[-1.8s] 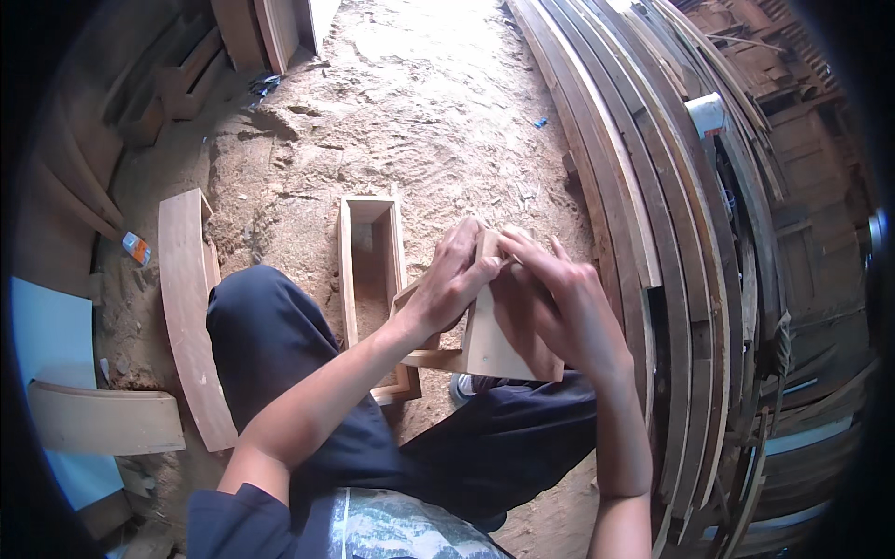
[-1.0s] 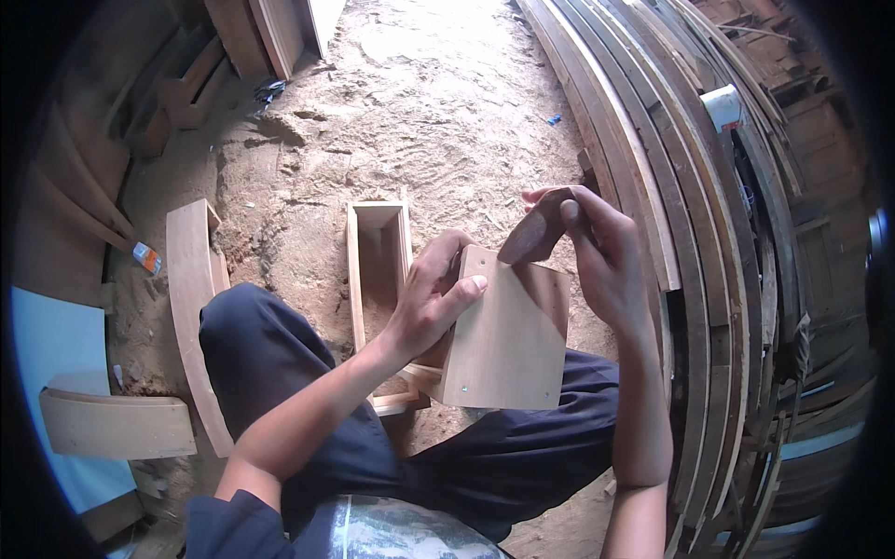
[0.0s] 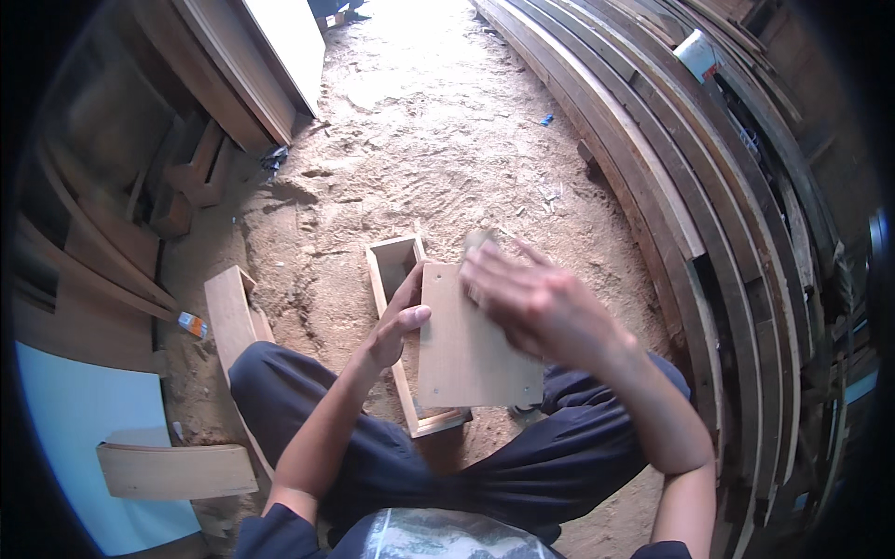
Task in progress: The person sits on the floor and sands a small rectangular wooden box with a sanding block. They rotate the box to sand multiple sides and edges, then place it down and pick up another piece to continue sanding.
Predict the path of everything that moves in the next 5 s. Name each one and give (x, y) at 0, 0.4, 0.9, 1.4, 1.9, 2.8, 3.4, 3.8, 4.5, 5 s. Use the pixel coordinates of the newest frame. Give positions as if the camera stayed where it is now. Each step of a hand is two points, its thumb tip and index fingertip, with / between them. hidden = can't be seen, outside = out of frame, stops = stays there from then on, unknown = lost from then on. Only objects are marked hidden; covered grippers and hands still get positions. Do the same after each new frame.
wooden box frame: (468, 347) (458, 340) (494, 330) (474, 354) (429, 346) (447, 340) (469, 337) (464, 343) (493, 331) (502, 332)
folded sandpaper piece: (480, 252) (472, 264) (494, 234) (502, 241) (492, 266) (489, 286) (511, 268) (510, 284) (544, 283) (538, 274)
left hand: (427, 311)/(444, 266) (443, 257)/(435, 246) (490, 337)/(477, 252) (490, 332)/(478, 248) (443, 307)/(406, 257) (425, 264)/(448, 264) (439, 266)/(453, 278) (436, 265)/(447, 281) (477, 295)/(473, 270) (474, 292)/(471, 279)
right hand: (488, 314)/(464, 281) (482, 280)/(463, 258) (493, 237)/(477, 247) (501, 247)/(498, 263) (497, 274)/(484, 253) (494, 288)/(482, 272) (505, 266)/(496, 270) (510, 274)/(498, 272) (541, 304)/(541, 271) (540, 293)/(533, 247)

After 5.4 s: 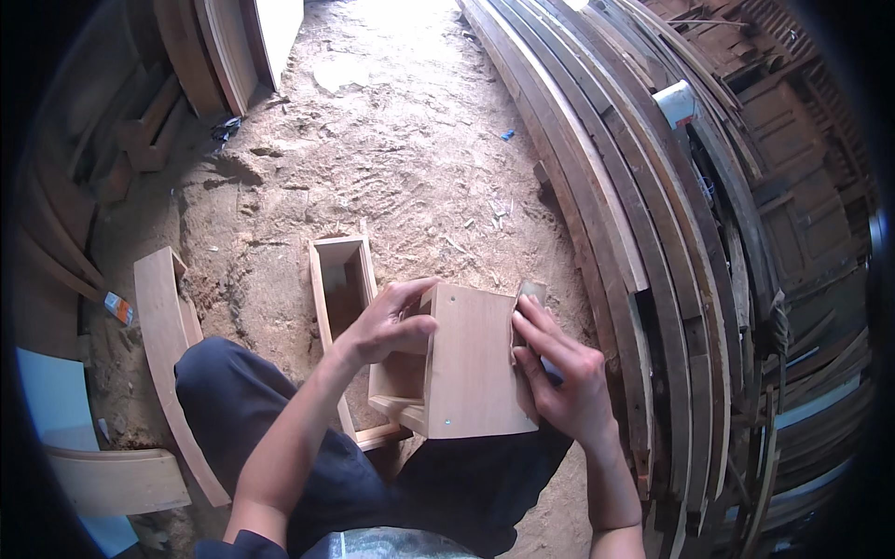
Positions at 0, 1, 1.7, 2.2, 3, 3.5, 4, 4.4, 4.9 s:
wooden box frame: (466, 363) (463, 337) (460, 340) (460, 339) stops
folded sandpaper piece: (529, 302) (532, 336) (527, 331) (516, 309) (524, 335) (523, 330) (512, 340) (507, 332) (500, 314)
left hand: (438, 328)/(448, 297) (506, 423)/(535, 401) (509, 419)/(531, 399) (515, 412)/(534, 399) (503, 421)/(524, 413) (504, 423)/(526, 411) (496, 423)/(516, 420) stops
right hand: (519, 356)/(515, 311) (540, 337)/(533, 291) (534, 340)/(522, 288) (529, 322)/(520, 272) (535, 341)/(529, 293) (533, 341)/(528, 291) (526, 344)/(517, 295) (512, 341)/(515, 294) (505, 327)/(513, 281)

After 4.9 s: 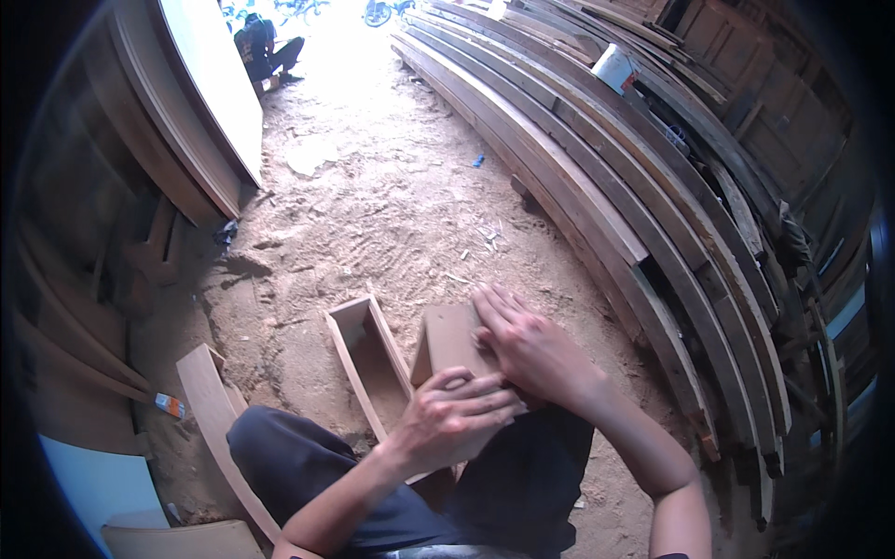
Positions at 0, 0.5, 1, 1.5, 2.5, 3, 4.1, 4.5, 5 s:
wooden box frame: (454, 349) (446, 353) (448, 352) (448, 354) (461, 368) (452, 351) (445, 360) (449, 357) (449, 351)
left hand: (500, 421)/(519, 411) (505, 415)/(521, 406) (507, 413)/(520, 404) (510, 411)/(519, 406) (520, 423)/(526, 420) (517, 410)/(518, 407) (500, 408)/(509, 411) (501, 412)/(506, 413) (515, 403)/(515, 405)
right hand: (487, 334)/(486, 293) (487, 354)/(485, 312) (472, 323)/(470, 288) (484, 334)/(474, 288) (496, 339)/(483, 294) (496, 335)/(486, 295) (489, 351)/(475, 302) (487, 339)/(478, 294) (483, 351)/(481, 323)

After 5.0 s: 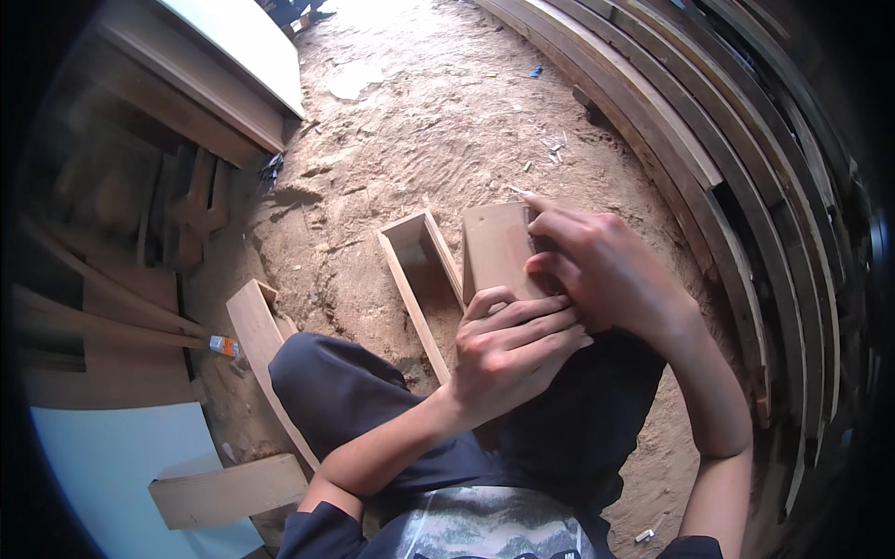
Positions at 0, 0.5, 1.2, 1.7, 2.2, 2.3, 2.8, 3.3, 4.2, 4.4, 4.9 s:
wooden box frame: (501, 266) (505, 278) (507, 281) (502, 274) (493, 277) (495, 275) (491, 280) (504, 286) (489, 278) (482, 281) (491, 275)
folded sandpaper piece: (536, 238) (541, 248) (548, 271) (537, 244) (524, 252) (525, 254) (515, 249) (533, 257) (509, 241) (500, 246) (509, 246)
left hand: (577, 333)/(577, 336) (588, 343)/(591, 340) (550, 364)/(550, 356) (549, 351)/(557, 344) (558, 348)/(559, 347) (561, 346)/(562, 345) (557, 353)/(558, 355) (567, 359)/(572, 358) (557, 348)/(554, 354) stops
right hand: (541, 267)/(540, 234) (550, 266)/(534, 217) (552, 304)/(554, 247) (540, 263)/(541, 209) (538, 262)/(526, 206) (537, 262)/(527, 207) (528, 259)/(515, 205) (544, 267)/(527, 210) (514, 258)/(505, 202) (510, 265)/(501, 206) (524, 268)/(517, 208)

